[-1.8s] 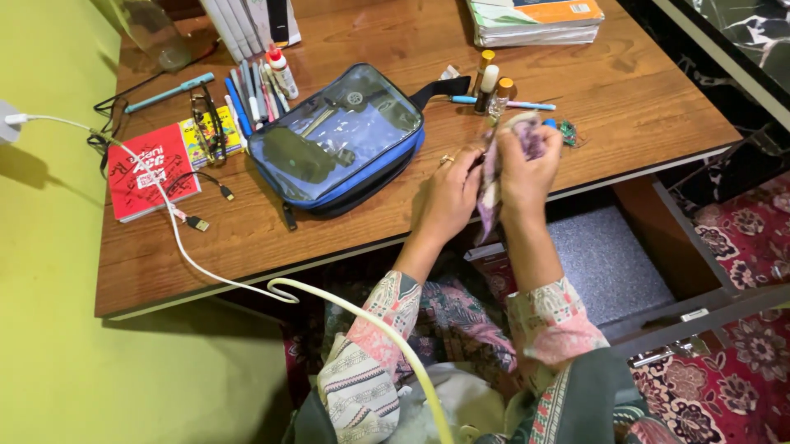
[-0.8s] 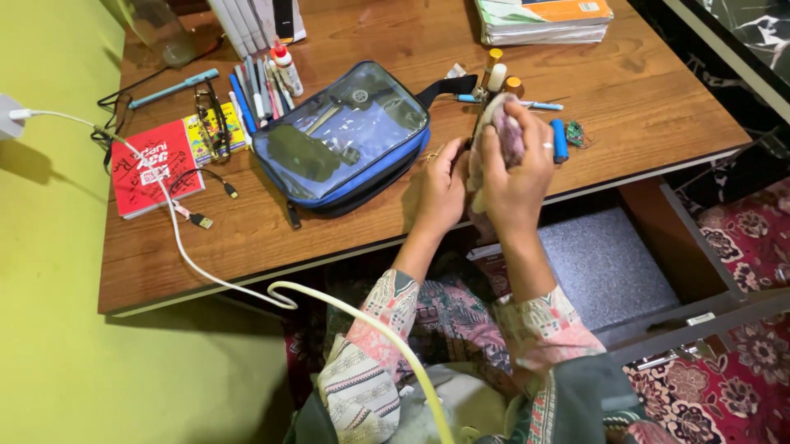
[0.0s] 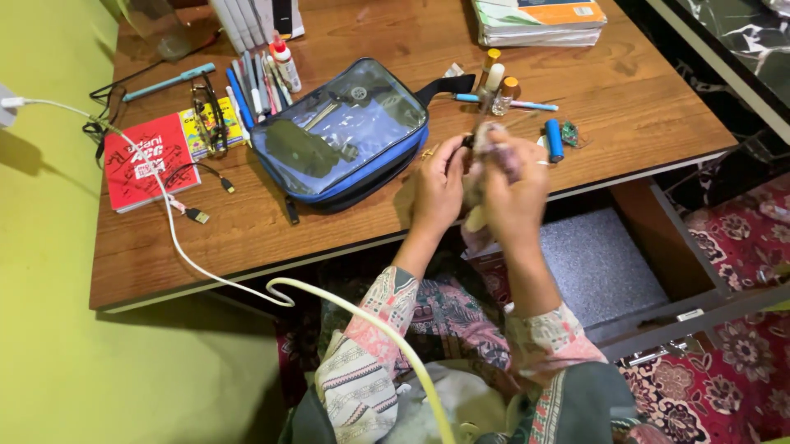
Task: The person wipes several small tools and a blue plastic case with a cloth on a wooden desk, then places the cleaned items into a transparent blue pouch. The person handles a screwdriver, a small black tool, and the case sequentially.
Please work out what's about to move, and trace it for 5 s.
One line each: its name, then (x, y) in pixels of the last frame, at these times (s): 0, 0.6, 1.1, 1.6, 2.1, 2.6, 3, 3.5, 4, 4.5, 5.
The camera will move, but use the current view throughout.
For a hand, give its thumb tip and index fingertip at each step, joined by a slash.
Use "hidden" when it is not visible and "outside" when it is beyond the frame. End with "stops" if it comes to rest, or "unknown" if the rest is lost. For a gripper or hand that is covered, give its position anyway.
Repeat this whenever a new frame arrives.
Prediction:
purple and white cloth: (490, 160) (496, 161) (525, 149) (507, 172) (497, 158) (475, 157) (478, 166) (502, 133) (493, 135) (532, 124) (502, 130)
metal compass tool with black head: (473, 138) (484, 143) (487, 130) (492, 145) (472, 134) (461, 125) (455, 135) (459, 132) (463, 129) (467, 125) hidden
left hand: (464, 152)/(468, 139) (473, 161)/(483, 140) (465, 148)/(470, 136) (474, 153)/(478, 127) (477, 165)/(481, 146) (459, 159)/(461, 153) (452, 147)/(458, 139) (468, 154)/(475, 139) (464, 156)/(465, 144) (459, 148)/(461, 148) (472, 166)/(476, 155)
right hand: (500, 151)/(510, 133) (485, 145)/(497, 124) (518, 129)/(542, 122) (508, 139)/(514, 125) (484, 151)/(498, 128) (461, 145)/(466, 121) (468, 166)/(468, 144) (489, 117)/(509, 118) (479, 124)/(503, 120) (537, 93)/(550, 90) (490, 107)/(515, 106)

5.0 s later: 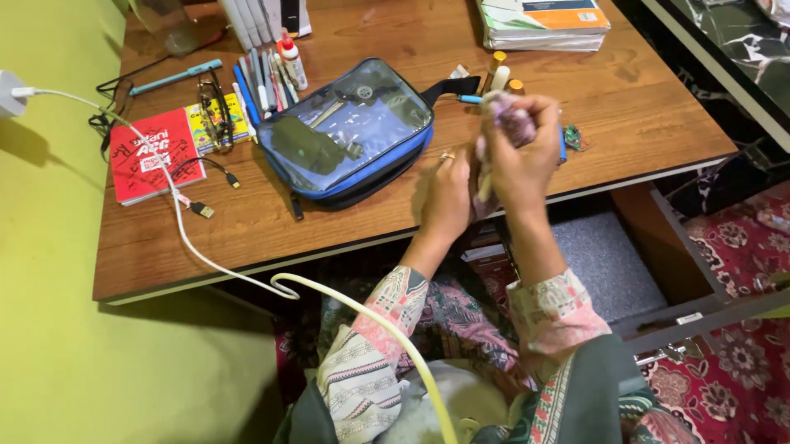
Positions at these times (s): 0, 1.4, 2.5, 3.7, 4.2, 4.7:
purple and white cloth: (501, 130) (519, 155) (485, 197) (508, 151) (502, 148) (527, 137)
metal compass tool with black head: hidden (467, 124) (493, 115) (486, 154) (488, 137) (489, 119)
left hand: (471, 166)/(475, 155) (464, 144)/(470, 146) (473, 159)/(483, 116) (481, 167)/(484, 149) (488, 175)/(480, 145) (475, 151)/(480, 140)
right hand: (489, 107)/(514, 106) (533, 128)/(549, 123) (481, 144)/(479, 123) (535, 104)/(508, 108) (516, 107)/(514, 100) (582, 105)/(535, 99)

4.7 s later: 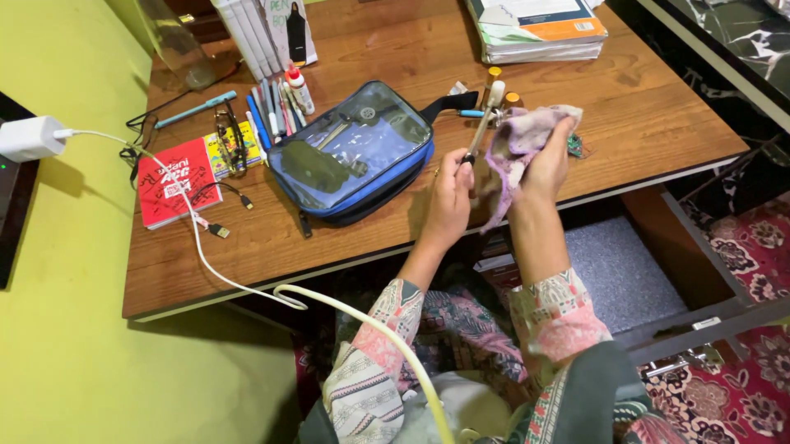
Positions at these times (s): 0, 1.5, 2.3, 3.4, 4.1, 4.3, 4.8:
purple and white cloth: (518, 148) (457, 162) (469, 161) (470, 137) (473, 142) (479, 141) (478, 134)
metal compass tool with black head: (479, 133) hidden hidden hidden hidden (466, 137) (455, 136)
left hand: (467, 164)/(472, 154) (447, 159)/(448, 151) (456, 161)/(458, 160) (454, 160)/(464, 164) (451, 162)/(451, 165) (455, 163)/(458, 168) (446, 171)/(451, 153)
right hand: (570, 114)/(524, 110) (463, 133)/(450, 137) (468, 120)/(458, 123) (477, 143)/(466, 117) (475, 104)/(471, 104) (495, 93)/(481, 109) (472, 114)/(480, 95)

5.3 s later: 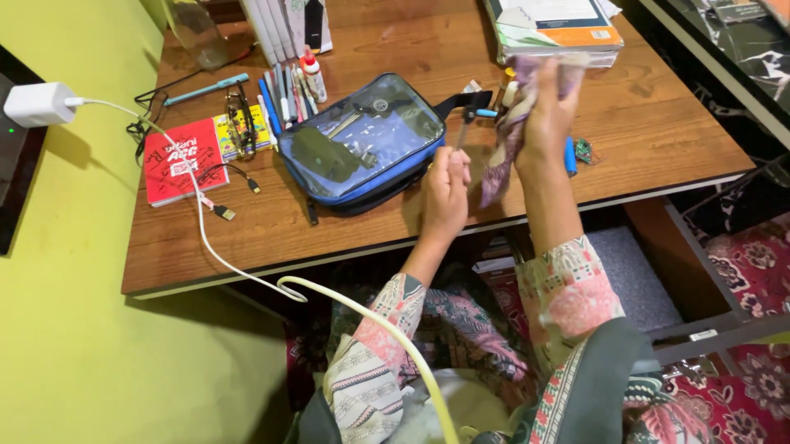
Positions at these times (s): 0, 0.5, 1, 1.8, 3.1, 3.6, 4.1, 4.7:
purple and white cloth: (518, 117) (478, 161) stops
metal compass tool with black head: (464, 131) (471, 124) (464, 149) hidden (353, 141) (336, 137) stops
left hand: (459, 153)/(467, 163) (463, 154)/(467, 156) (421, 192)/(413, 189) (391, 211)/(381, 161) (389, 193)/(366, 161) (394, 197)/(374, 175) (392, 194)/(366, 164) (391, 195)/(376, 171)
right hand: (549, 68)/(545, 61) (488, 124)/(490, 99) (464, 141)/(459, 138) (415, 173)/(400, 172) (364, 155)/(340, 122) (362, 177)/(348, 163) (356, 156)/(350, 140) (364, 174)/(360, 161)

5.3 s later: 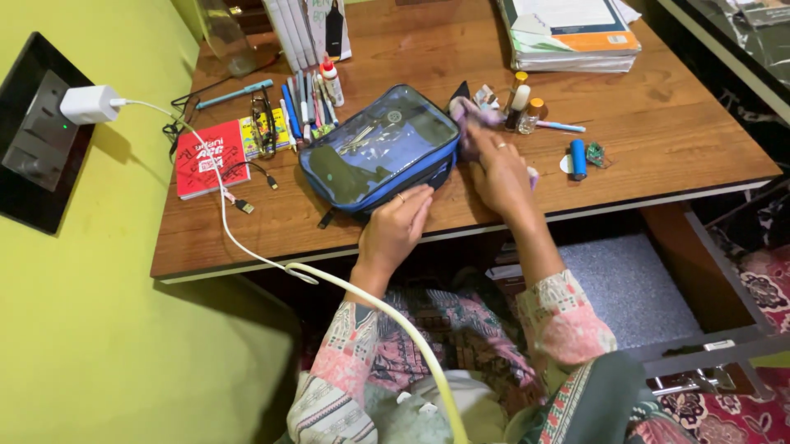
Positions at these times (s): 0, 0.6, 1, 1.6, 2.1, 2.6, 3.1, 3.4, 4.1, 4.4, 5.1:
purple and white cloth: (479, 130) (521, 171) (530, 166) (507, 153) (487, 128) (523, 143) (519, 152) (508, 157) (503, 165) (513, 167) (533, 175)
small blue cylindrical case: (578, 158) (578, 158) (578, 158) (578, 153) (515, 134) (486, 156) (502, 159) (492, 148) (482, 156) (498, 152) (517, 158)
left hand: (428, 201)/(429, 189) (505, 122)/(506, 112) (506, 107)/(510, 104) (561, 135)/(563, 132) (515, 122)/(515, 124) (486, 143)/(484, 131) (514, 163)/(510, 140) (499, 153)/(494, 137) (485, 148)/(487, 136) (503, 159)/(497, 141) (514, 167)/(506, 153)
right hand: (474, 162)/(470, 130) (465, 159)/(478, 139) (476, 162)/(484, 139) (572, 158)/(600, 143) (517, 153)/(536, 127) (541, 139)/(522, 135) (526, 134)/(510, 128) (514, 148)/(501, 134) (509, 145)/(498, 137) (517, 143)/(503, 138) (548, 139)/(528, 133)

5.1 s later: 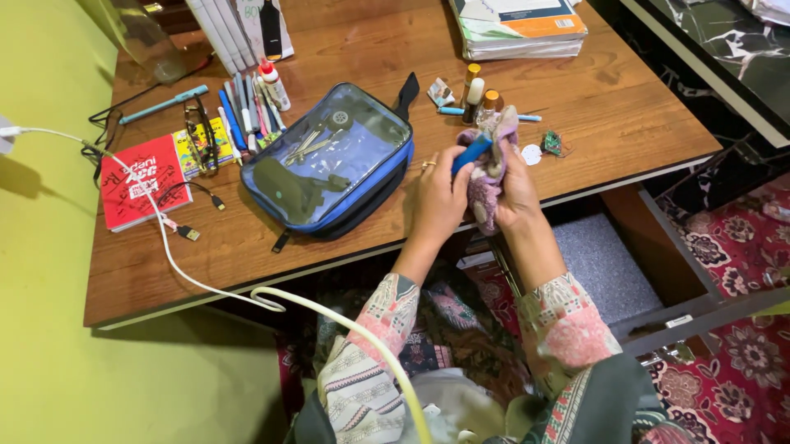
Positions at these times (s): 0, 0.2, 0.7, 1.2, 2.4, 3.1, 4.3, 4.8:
purple and white cloth: (489, 170) (483, 164) (483, 164) (483, 164) (483, 156) (479, 164) (476, 147) (459, 156)
small blue cylindrical case: (472, 153) (465, 153) (469, 153) (465, 146) (460, 154) (466, 147) (451, 156) hidden
left hand: (469, 165)/(460, 151) (462, 165)/(460, 143) (461, 166)/(461, 144) (456, 154)/(455, 146) (459, 166)/(456, 144) (462, 169)/(470, 149) (449, 168)/(447, 147) (439, 173)/(437, 156)
right hand: (501, 133)/(481, 128) (491, 143)/(482, 123) (492, 146)/(481, 135) (503, 134)/(484, 123) (478, 144)/(481, 139) (481, 136)/(481, 130) (468, 150)/(474, 138) (447, 166)/(452, 156)

